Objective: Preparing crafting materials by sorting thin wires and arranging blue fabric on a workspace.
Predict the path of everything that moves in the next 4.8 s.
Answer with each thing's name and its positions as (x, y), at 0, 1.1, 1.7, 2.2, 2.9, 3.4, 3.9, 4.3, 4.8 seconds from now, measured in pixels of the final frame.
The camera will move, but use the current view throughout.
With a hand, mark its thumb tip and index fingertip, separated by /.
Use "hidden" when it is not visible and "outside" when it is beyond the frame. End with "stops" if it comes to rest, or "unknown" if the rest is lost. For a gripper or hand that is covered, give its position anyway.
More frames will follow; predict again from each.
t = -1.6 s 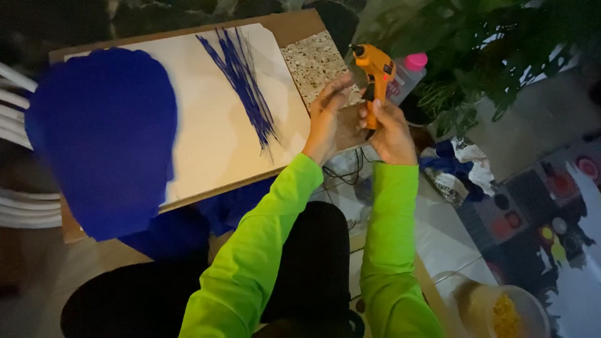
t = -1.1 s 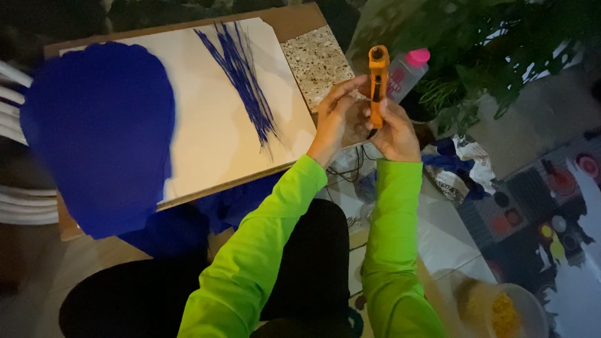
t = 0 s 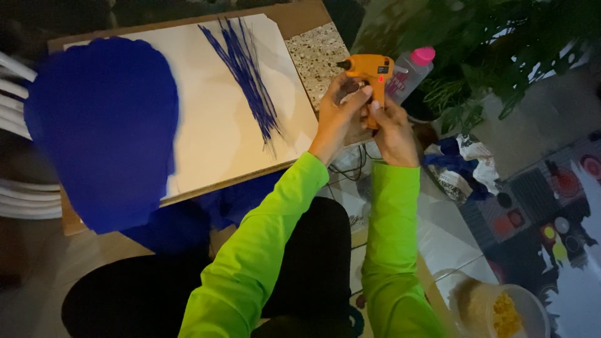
orange hot glue gun: (374, 77) (363, 79) (363, 80) (362, 79) (364, 77) (365, 78) (365, 79) (367, 79) (415, 65)
left hand: (365, 85)/(358, 76) (356, 81)/(325, 78) (357, 88)/(323, 78) (358, 89)/(322, 79) (367, 81)/(358, 77) (363, 85)/(349, 83) (363, 89)/(349, 89) (365, 89)/(349, 89) (353, 99)/(341, 78)
right hand: (372, 99)/(364, 99) (363, 98)/(361, 91) (362, 101)/(361, 90) (360, 100)/(360, 88) (358, 99)/(360, 86) (364, 101)/(364, 88) (366, 101)/(366, 92) (364, 99)/(365, 89) (410, 93)/(406, 88)

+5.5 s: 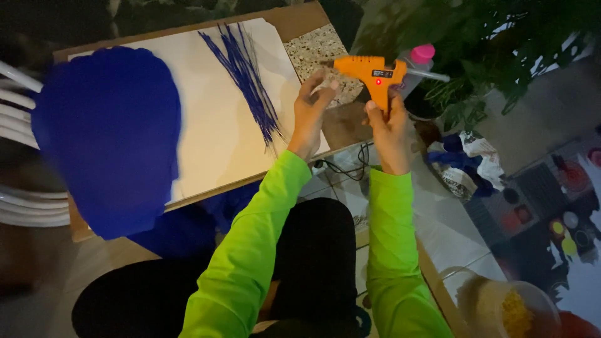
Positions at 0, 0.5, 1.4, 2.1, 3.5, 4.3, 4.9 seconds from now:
orange hot glue gun: (374, 77) (348, 55) (334, 60) (329, 61) stops
left hand: (336, 86)/(324, 73) (307, 232)/(306, 214) (264, 275)/(263, 262) (260, 271)/(259, 259) (263, 270)/(263, 259) (262, 270)/(262, 260) (265, 272)/(265, 268)
right hand: (372, 102)/(375, 95) (345, 77)/(355, 70) (329, 96)/(352, 66) (329, 103)/(354, 77) (311, 208)/(317, 196) stops

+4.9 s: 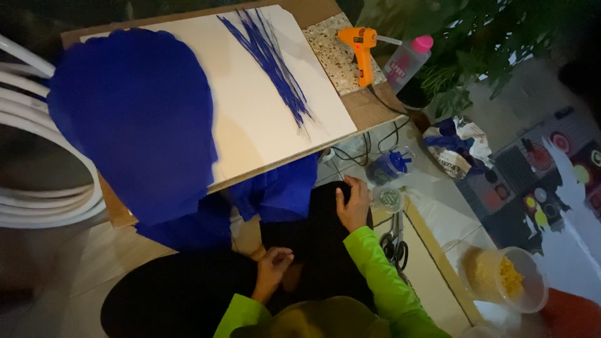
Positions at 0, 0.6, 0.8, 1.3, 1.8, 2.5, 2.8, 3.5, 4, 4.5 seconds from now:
left hand: (292, 256)/(291, 253) (293, 257)/(292, 260) (294, 258)/(291, 261) (295, 259)/(291, 261) (294, 258)/(292, 261) (295, 258)/(292, 260) (295, 259)/(293, 260) (231, 263)/(232, 259) (168, 264)/(158, 257) (163, 266)/(154, 259)
right hand: (339, 189)/(345, 178) (339, 189)/(344, 178) (338, 189)/(344, 178) (338, 189)/(345, 177) (339, 189)/(345, 178) (339, 189)/(345, 178) (340, 189)/(345, 179) (337, 190)/(344, 174) (347, 202)/(348, 184) (351, 192)/(353, 177)

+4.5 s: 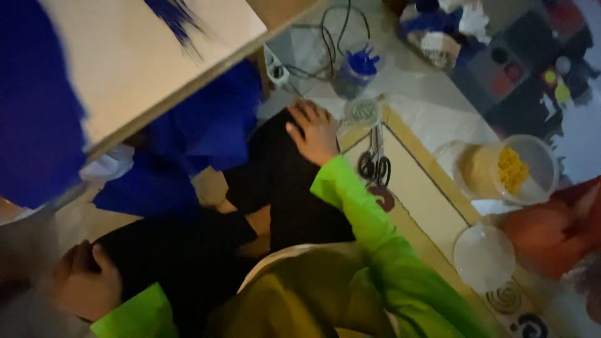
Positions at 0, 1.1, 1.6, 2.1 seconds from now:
right hand: (290, 122)/(291, 103) (256, 17)/(258, 12) (292, 40)/(298, 28) (289, 52)/(297, 33)

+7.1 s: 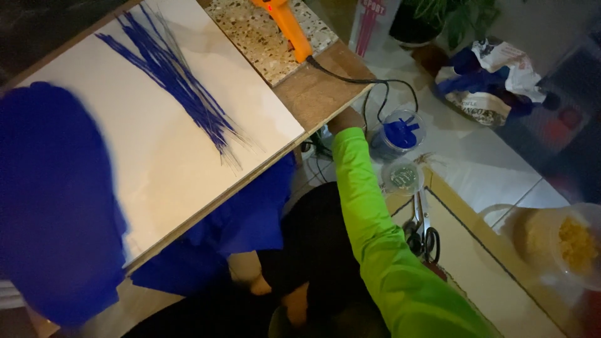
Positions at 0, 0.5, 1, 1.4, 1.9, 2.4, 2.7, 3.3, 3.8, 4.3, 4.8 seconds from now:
single blue-wrapped wire: hidden hidden hidden hidden hidden hidden hidden (186, 32) (191, 70) (79, 151) (108, 192)
right hand: (330, 118)/(331, 116) (330, 110)/(334, 108) (319, 120)/(323, 100) (322, 150)/(328, 141) (328, 167)/(330, 170) (224, 244)/(218, 224) (199, 79)/(204, 47) (231, 58)/(226, 61) (225, 94)/(221, 98) (193, 190)/(193, 193) (226, 185)/(204, 181)

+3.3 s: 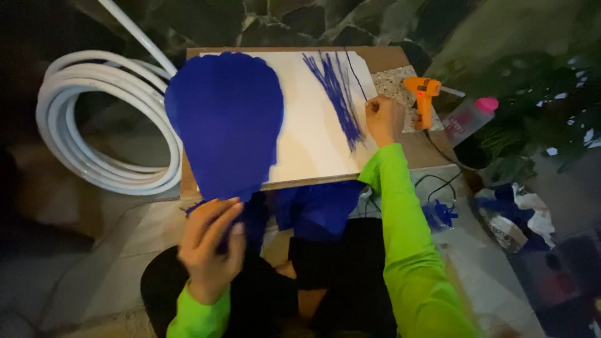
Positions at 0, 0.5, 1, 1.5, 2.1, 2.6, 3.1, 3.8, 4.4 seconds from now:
single blue-wrapped wire: (358, 80) (373, 100) (312, 105) (308, 132) (313, 147) (323, 175) (321, 134) (314, 119) (317, 100)
left hand: (236, 222)/(240, 206) (312, 190)/(315, 177) (331, 145)/(333, 144) (308, 127)/(308, 132) (305, 138)/(305, 144) (339, 191)/(337, 195) (340, 172)/(341, 171) (323, 125)/(322, 125) (307, 110)/(313, 126)
right hand: (373, 106)/(368, 105) (381, 121)/(377, 121) (342, 158)/(339, 160) (367, 164)/(348, 157) (359, 199)/(360, 183) (366, 231)/(365, 216) (360, 218)/(355, 205) (350, 183)/(348, 175) (332, 143)/(330, 127)

